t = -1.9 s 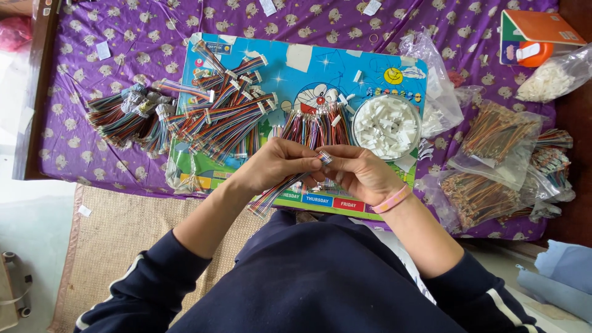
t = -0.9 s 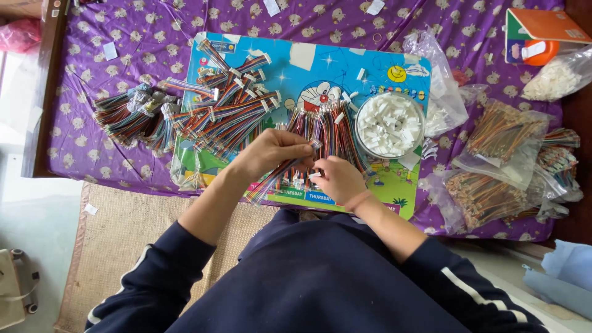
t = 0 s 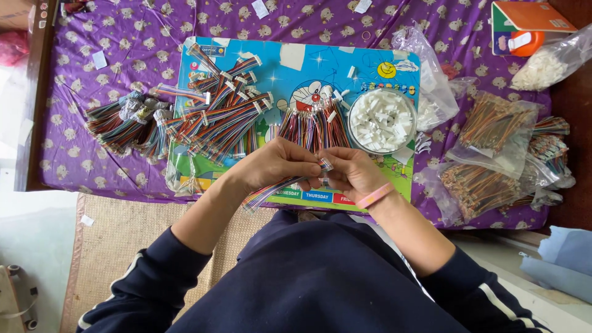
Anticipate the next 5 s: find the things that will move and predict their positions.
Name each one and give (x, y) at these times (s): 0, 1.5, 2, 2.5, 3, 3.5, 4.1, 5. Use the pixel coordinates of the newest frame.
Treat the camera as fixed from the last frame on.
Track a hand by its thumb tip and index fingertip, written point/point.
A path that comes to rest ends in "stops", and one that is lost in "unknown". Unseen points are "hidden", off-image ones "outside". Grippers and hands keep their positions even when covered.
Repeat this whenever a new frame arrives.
multicoloured ribbon cable: (284, 183) (285, 170) (286, 171) (287, 168) (288, 168) (285, 169) (282, 167) (280, 168)
small white connector housing: (326, 181) (337, 157) (336, 158) (334, 160) stops
left hand: (320, 172)/(326, 171) (327, 170)/(327, 173) (326, 167)/(327, 171) (329, 167)/(328, 176) (329, 160)/(328, 177) (326, 159)/(324, 176) (321, 160)/(317, 174) (321, 157)/(320, 168)
right hand: (322, 160)/(316, 156) (343, 162)/(336, 155) (339, 163)/(336, 154) (334, 165)/(335, 159) (334, 163)/(335, 155) (328, 164)/(329, 157) stops

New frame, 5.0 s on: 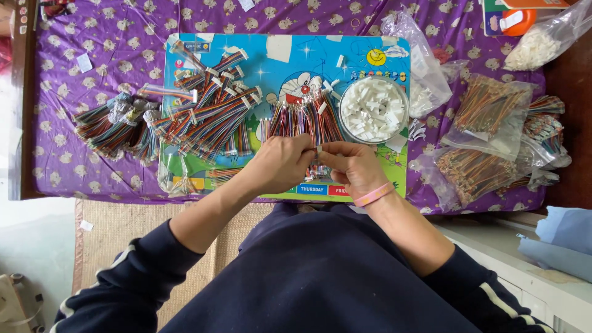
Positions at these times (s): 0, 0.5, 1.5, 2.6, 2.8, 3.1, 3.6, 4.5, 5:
multicoloured ribbon cable: hidden hidden (270, 166) (294, 119) (290, 119) (292, 122) (292, 163) (250, 174) (248, 164)
left hand: (309, 152)/(309, 163) (301, 154)/(297, 165) (269, 141)/(272, 144) (303, 144)/(310, 151) (304, 139)/(310, 140) (301, 125)/(308, 134) (311, 124)/(312, 133) (279, 140)/(278, 144) (280, 128)/(284, 135)
right hand: (316, 155)/(317, 148) (308, 153)/(308, 148) (277, 171)/(271, 179) (297, 160)/(307, 168) (299, 165)/(310, 173) (305, 167)/(315, 174) (313, 117)/(309, 119) (267, 114)/(269, 127) (278, 110)/(280, 122)

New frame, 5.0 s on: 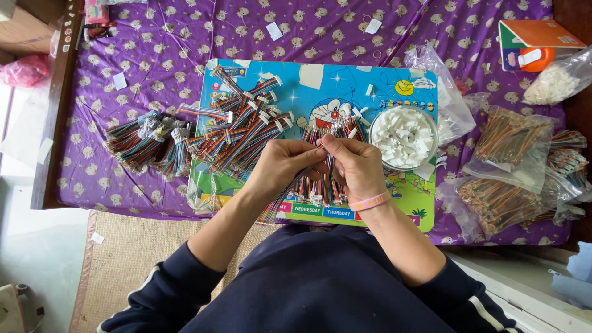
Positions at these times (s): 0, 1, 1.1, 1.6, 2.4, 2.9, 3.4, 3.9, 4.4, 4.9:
small white connector housing: hidden (354, 168) (354, 167) (336, 164) (342, 167) (341, 164) stops
left hand: (326, 151)/(327, 158) (326, 150)/(329, 153) (327, 154)/(331, 156) (336, 169)/(341, 172) (336, 178)/(337, 180) (333, 173)/(335, 176) (332, 173)/(333, 176) (333, 172)/(333, 178) (334, 170)/(334, 175) (333, 166)/(332, 180)
right hand: (323, 134)/(322, 144) (349, 156)/(339, 139) (348, 153)/(340, 140) (339, 169)/(332, 160) (348, 170)/(339, 161) (347, 167)/(339, 161) (346, 169)/(337, 162) (344, 169)/(338, 163) stops

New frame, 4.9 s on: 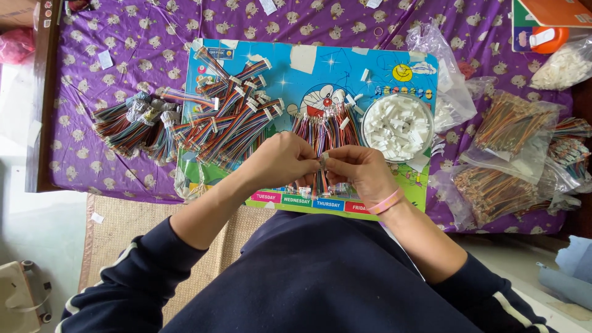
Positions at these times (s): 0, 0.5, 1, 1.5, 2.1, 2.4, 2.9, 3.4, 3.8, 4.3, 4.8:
left hand: (318, 165)/(317, 179) (316, 160)/(319, 173) (320, 154)/(321, 172) (318, 154)/(317, 167) (314, 156)/(307, 168) (315, 160)/(313, 170) (316, 162)/(308, 172) (311, 157)/(312, 163) (311, 147)/(316, 143) (318, 161)/(321, 157) (317, 159)/(319, 154)

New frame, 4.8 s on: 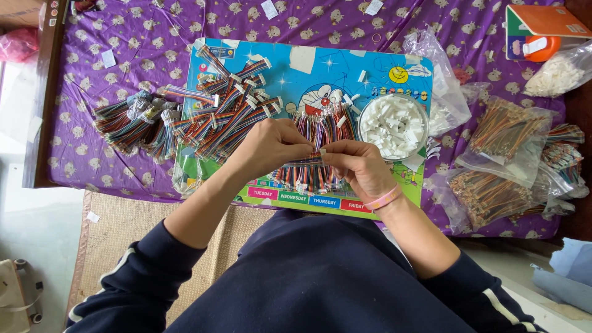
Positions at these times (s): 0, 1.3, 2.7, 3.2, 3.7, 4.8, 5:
multicoloured ribbon cable: hidden hidden (315, 111) (293, 126) (307, 168) (294, 175) (300, 180)
left hand: (312, 150)/(315, 146) (312, 148)/(312, 149) (324, 148)/(327, 155) (284, 91)/(293, 93) (331, 139)/(334, 146) (327, 143)/(328, 156) (328, 142)/(330, 151)
right hand: (325, 157)/(322, 150) (321, 157)/(319, 150) (318, 162)/(315, 164) (318, 173)/(315, 177) (341, 121)/(333, 134) (324, 123)/(321, 130) (327, 124)/(326, 134)

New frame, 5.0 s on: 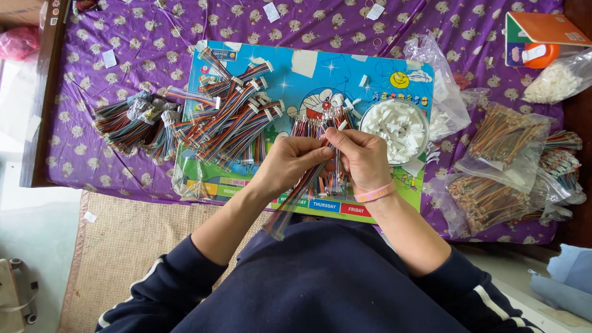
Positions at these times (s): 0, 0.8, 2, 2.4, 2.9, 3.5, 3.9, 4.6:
multicoloured ribbon cable: (302, 185) (287, 175) (282, 179) (276, 177) stops
small white connector housing: hidden (338, 158) (322, 162) (326, 161) (323, 164) (323, 169) (325, 176) (322, 175)
left hand: (331, 148)/(333, 156) (321, 149)/(323, 158) (323, 178)/(323, 185) (317, 175)/(318, 179) (315, 175)/(316, 178) (315, 178)/(318, 181) (316, 182)/(319, 186) (317, 180)/(318, 189)
right hand: (330, 129)/(329, 139) (341, 156)/(327, 125) (328, 166)/(321, 161) (334, 161)/(327, 159) (332, 164)/(324, 163) (329, 172)/(324, 168) (324, 182)/(323, 177) (322, 181)/(322, 174)

